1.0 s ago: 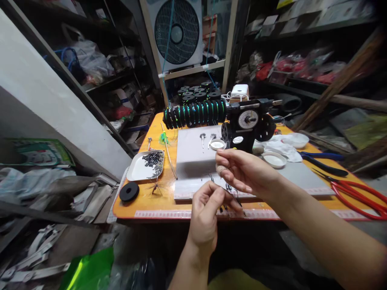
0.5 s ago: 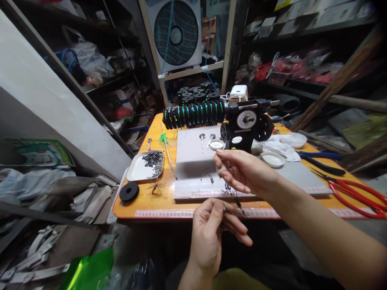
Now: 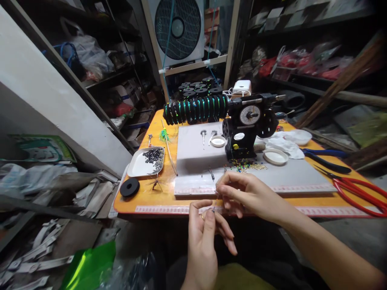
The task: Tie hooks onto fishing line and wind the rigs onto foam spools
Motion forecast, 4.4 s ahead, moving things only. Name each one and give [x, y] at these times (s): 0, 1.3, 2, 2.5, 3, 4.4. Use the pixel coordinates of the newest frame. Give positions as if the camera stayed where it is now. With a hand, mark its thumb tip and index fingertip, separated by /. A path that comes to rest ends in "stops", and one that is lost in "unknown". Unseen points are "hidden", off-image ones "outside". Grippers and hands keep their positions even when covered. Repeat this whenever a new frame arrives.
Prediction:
bunch of fishing line rigs with beads and swivels: [217, 205] [223, 198] [222, 188] [218, 201] [221, 203] [214, 204]
left hand: [211, 208]/[215, 206] [214, 214]/[213, 213] [198, 199]/[192, 187] [218, 204]/[235, 225] [221, 228]/[247, 252] [211, 206]/[229, 229]
right hand: [218, 186]/[221, 193] [228, 163]/[219, 165] [198, 144]/[203, 159] [210, 166]/[212, 184] [215, 169]/[220, 185] [207, 166]/[220, 186]

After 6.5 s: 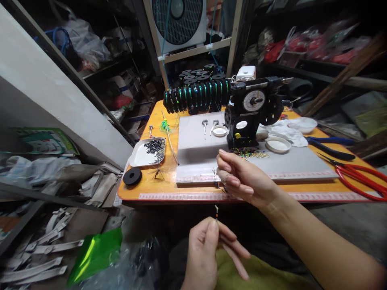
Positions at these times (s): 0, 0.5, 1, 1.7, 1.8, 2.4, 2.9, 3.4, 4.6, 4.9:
bunch of fishing line rigs with beads and swivels: [220, 188] [225, 191] [220, 181] [222, 188] [222, 188] [230, 177] [233, 166] [248, 186] [235, 172] [233, 170]
left hand: [215, 217]/[234, 240] [211, 178]/[212, 171] [221, 180]/[228, 190] [223, 203]/[231, 215] [224, 204]/[232, 216] [209, 216]/[200, 197] [277, 186]/[288, 179] [333, 123]/[329, 128] [193, 75]/[188, 70] [209, 112]/[203, 118]
right hand: [218, 150]/[227, 170] [216, 157]/[212, 168] [219, 151]/[227, 167] [216, 152]/[224, 168] [216, 152]/[222, 168] [260, 161]/[258, 176] [289, 124]/[289, 121] [360, 121]/[338, 124] [212, 78]/[210, 79] [212, 78]/[208, 88]

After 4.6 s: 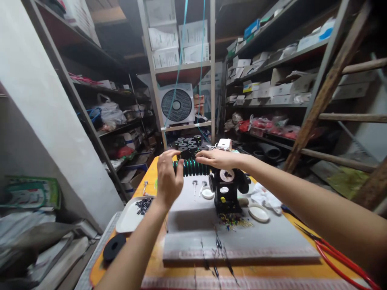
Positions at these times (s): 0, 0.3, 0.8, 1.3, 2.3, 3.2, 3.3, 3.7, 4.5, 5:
bunch of fishing line rigs with beads and swivels: [217, 248] [216, 246] [217, 240] [209, 227] [200, 190] [199, 183] [195, 181] stops
black winder crank handle: hidden hidden hidden hidden [248, 176] [261, 191] [259, 187] [259, 186] [259, 186] [256, 187]
left hand: [181, 162]/[179, 158] [193, 186]/[191, 186] [215, 199]/[222, 204] [207, 203]/[217, 206] [193, 150]/[195, 151] [185, 154]/[187, 156] [185, 154]/[188, 157] [190, 158]/[187, 158] stops
right hand: [196, 160]/[196, 156] [195, 160]/[194, 162] [184, 164]/[186, 163] unknown

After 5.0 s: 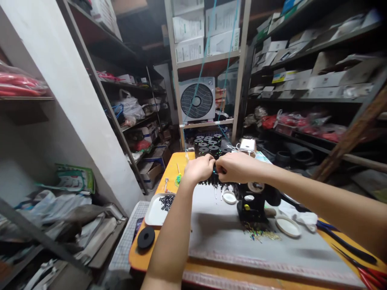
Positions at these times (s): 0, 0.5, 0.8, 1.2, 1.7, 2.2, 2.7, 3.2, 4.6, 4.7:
bunch of fishing line rigs with beads and swivels: [220, 189] [220, 185] [220, 185] [224, 187] [223, 179] [220, 184] stops
row of black foam spools: [210, 176] [212, 174] [212, 173] [215, 174] stops
black winder crank handle: [298, 207] [307, 206] [306, 204] [305, 201] [304, 198] [306, 202] stops
left hand: [216, 165]/[212, 161] [216, 164]/[212, 160] [216, 155]/[218, 157] [229, 173]/[234, 170] [229, 163]/[231, 167] [230, 164]/[229, 167] [229, 158]/[230, 167] [229, 162]/[231, 167] [228, 167]/[231, 167] [228, 168]/[231, 168]
right hand: [224, 174]/[224, 177] [238, 155]/[230, 157] [240, 172]/[230, 166] [240, 165]/[229, 158] [278, 241]/[275, 244] [270, 238]/[266, 239] [257, 188]/[254, 187] [240, 168]/[242, 165] [249, 187]/[241, 188] [252, 185]/[248, 182]

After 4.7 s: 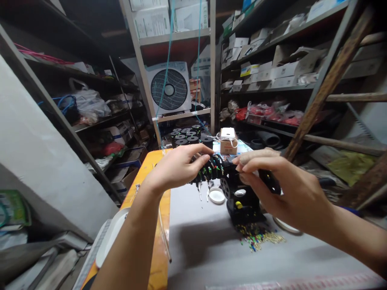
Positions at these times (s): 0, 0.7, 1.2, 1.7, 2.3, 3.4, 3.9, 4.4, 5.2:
row of black foam spools: [196, 172] [205, 168] [206, 168] [206, 170] [208, 171] [207, 173] [199, 170] stops
left hand: [210, 157]/[215, 157] [205, 173]/[220, 176] [212, 174]/[223, 177] [211, 178]/[226, 184] [219, 181]/[227, 170] [225, 191]/[237, 172] [208, 190]/[217, 157] [200, 180]/[214, 156] [199, 179]/[211, 156]
right hand: [249, 176]/[244, 174] [220, 145]/[223, 143] [224, 145]/[225, 143] [225, 146]/[228, 145] [224, 145]/[227, 145] [215, 146]/[210, 140] [207, 142]/[203, 139] [230, 153]/[230, 155] [229, 160]/[222, 166]

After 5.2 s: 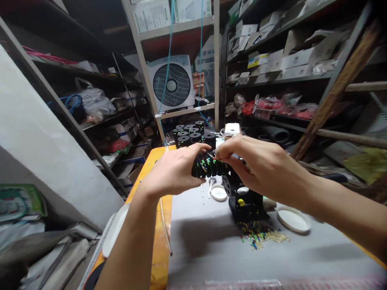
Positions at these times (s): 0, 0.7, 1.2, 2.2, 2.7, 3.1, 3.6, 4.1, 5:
right hand: [228, 157]/[220, 163] [229, 167]/[219, 178] [232, 181]/[217, 175] [244, 236]/[246, 241] [249, 234]/[242, 241] [231, 167]/[222, 167] [225, 161]/[208, 159] [222, 162]/[210, 161] [221, 163]/[211, 163]

